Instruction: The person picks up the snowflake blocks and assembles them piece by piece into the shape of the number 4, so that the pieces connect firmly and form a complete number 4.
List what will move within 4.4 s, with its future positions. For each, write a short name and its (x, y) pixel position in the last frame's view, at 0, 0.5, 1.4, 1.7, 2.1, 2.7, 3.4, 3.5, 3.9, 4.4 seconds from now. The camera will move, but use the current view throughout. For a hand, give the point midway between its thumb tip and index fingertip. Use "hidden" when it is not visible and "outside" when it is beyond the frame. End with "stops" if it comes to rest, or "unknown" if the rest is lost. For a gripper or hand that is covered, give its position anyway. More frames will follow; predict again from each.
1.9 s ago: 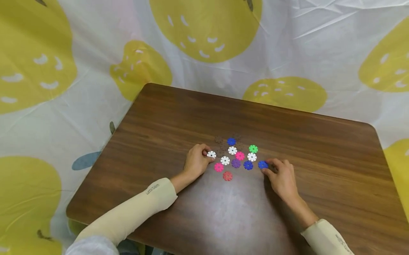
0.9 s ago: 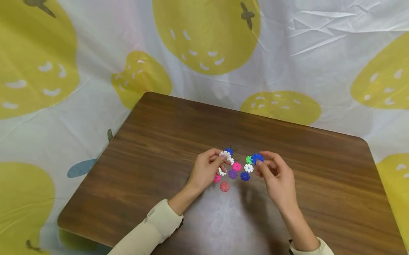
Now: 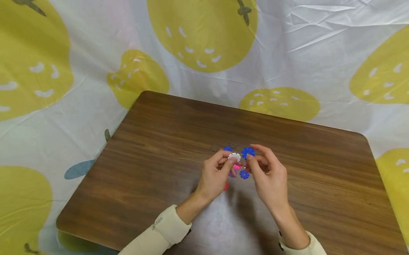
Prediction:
white snowflake block: (235, 157) (234, 157) (233, 157) (228, 156) (220, 155) (217, 156) (221, 158) (220, 158) (221, 160) (226, 165)
blue snowflake block: (249, 154) (244, 155) (242, 156) (238, 156) (229, 154) (226, 155) (229, 156) (229, 156) (230, 158) (236, 163)
white snowflake block: (247, 166) (247, 166) (247, 166) (247, 166) (247, 166) (247, 166) (249, 167) (249, 166) (250, 160) (256, 156)
left hand: (238, 157) (237, 157) (237, 157) (233, 156) (225, 156) (223, 157) (226, 158) (226, 158) (226, 160) (232, 164)
right hand: (248, 150) (244, 151) (242, 152) (239, 152) (254, 151) (255, 160) (250, 164) (250, 163) (250, 157) (257, 151)

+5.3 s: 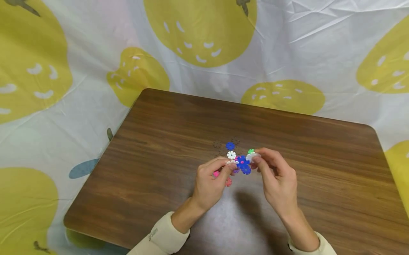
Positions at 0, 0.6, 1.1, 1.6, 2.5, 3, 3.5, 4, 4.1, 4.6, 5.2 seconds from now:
white snowflake block: (233, 162) (231, 162) (222, 157) (223, 160) (221, 161) (223, 162) (222, 162) (223, 162) (223, 162) (225, 162) (226, 164)
blue snowflake block: (242, 162) (242, 161) (231, 157) (233, 159) (231, 160) (232, 160) (232, 160) (233, 161) (233, 161) (236, 162) (236, 164)
white snowflake block: (253, 157) (249, 157) (241, 152) (242, 155) (240, 156) (241, 156) (241, 157) (242, 157) (242, 157) (245, 158) (246, 159)
blue snowflake block: (246, 170) (246, 170) (246, 170) (246, 170) (246, 170) (244, 169) (247, 166) (259, 156) (260, 154) (263, 153) (257, 155)
left hand: (237, 164) (236, 163) (227, 159) (228, 161) (227, 162) (227, 162) (228, 162) (228, 163) (228, 163) (230, 164) (232, 166)
right hand: (255, 155) (252, 155) (259, 153) (260, 163) (246, 166) (244, 167) (248, 163) (260, 152) (262, 151) (265, 149) (259, 151)

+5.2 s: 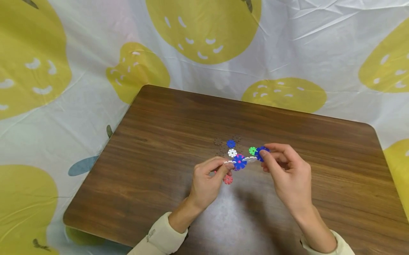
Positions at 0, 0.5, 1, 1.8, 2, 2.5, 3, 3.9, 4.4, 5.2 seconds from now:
white snowflake block: (229, 162) (228, 162) (228, 162) (218, 166) (212, 166) (209, 165) (212, 167) (212, 166) (215, 164) (216, 165)
blue snowflake block: (239, 162) (238, 162) (237, 161) (225, 162) (219, 160) (216, 160) (219, 161) (219, 160) (222, 159) (224, 161)
white snowflake block: (250, 158) (249, 157) (247, 157) (236, 158) (229, 156) (226, 155) (229, 157) (229, 156) (232, 156) (234, 158)
blue snowflake block: (263, 154) (260, 155) (257, 156) (246, 155) (240, 153) (237, 154) (240, 155) (239, 155) (243, 154) (246, 156)
green snowflake block: (253, 151) (253, 151) (253, 151) (253, 151) (253, 151) (253, 151) (253, 151) (255, 156) (264, 148) (268, 149)
left hand: (235, 164) (235, 164) (233, 161) (238, 158) (233, 155) (229, 155) (232, 157) (232, 156) (236, 154) (238, 157)
right hand: (262, 149) (260, 151) (257, 151) (248, 151) (257, 146) (266, 149) (255, 154) (254, 152) (260, 144) (266, 146)

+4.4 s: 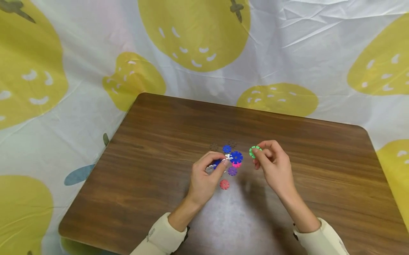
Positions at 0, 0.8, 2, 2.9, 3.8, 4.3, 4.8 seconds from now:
white snowflake block: (226, 160) (228, 162) (230, 163) (223, 166) stops
green snowflake block: (256, 152) (258, 153) (248, 156) (239, 158) stops
right hand: (254, 148) (259, 150) (250, 155) (244, 156) (242, 168) (234, 170) (231, 168)

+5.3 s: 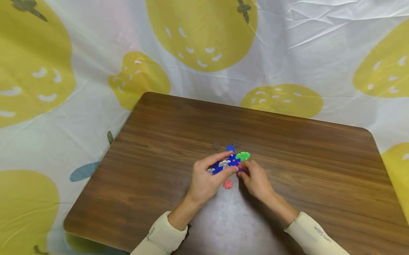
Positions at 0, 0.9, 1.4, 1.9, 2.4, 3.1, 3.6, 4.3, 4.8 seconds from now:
white snowflake block: (224, 164) (225, 164) (228, 165) (229, 166) (228, 165) (234, 164) hidden hidden hidden
blue snowflake block: (234, 161) (235, 161) (237, 162) (238, 162) (239, 162) (241, 161) (240, 170) (221, 160) (221, 161)
green snowflake block: (243, 157) (244, 157) (246, 158) (247, 159) (247, 158) (249, 156) (246, 162) (231, 157) (231, 158)
purple snowflake block: (243, 170) (262, 151) (264, 153) (262, 155) (261, 157) (261, 154) (256, 160) (242, 155) (243, 156)
right hand: (238, 168) (260, 149) (262, 149) (259, 151) (258, 152) (257, 149) (253, 153) (264, 149) (247, 162)

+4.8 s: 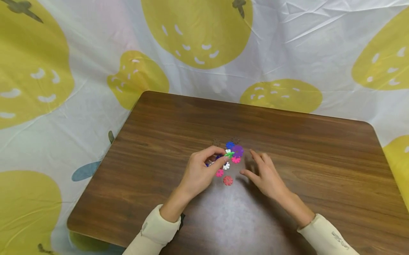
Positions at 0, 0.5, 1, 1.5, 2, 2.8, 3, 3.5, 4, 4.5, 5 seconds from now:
purple snowflake block: (238, 152) (239, 153) (239, 154) (240, 156) (242, 156) (240, 156) (240, 155) (239, 155) (239, 156) (242, 158) (244, 158)
red snowflake block: (228, 181) (228, 181) (227, 180) (228, 181) (229, 182) (231, 185) (230, 185) (232, 181) (248, 158) (259, 152) (259, 152)
right hand: (246, 159) (232, 174) (229, 177) (230, 178) (231, 179) (232, 184) (231, 182) (232, 181) (248, 157) (261, 150) (261, 151)

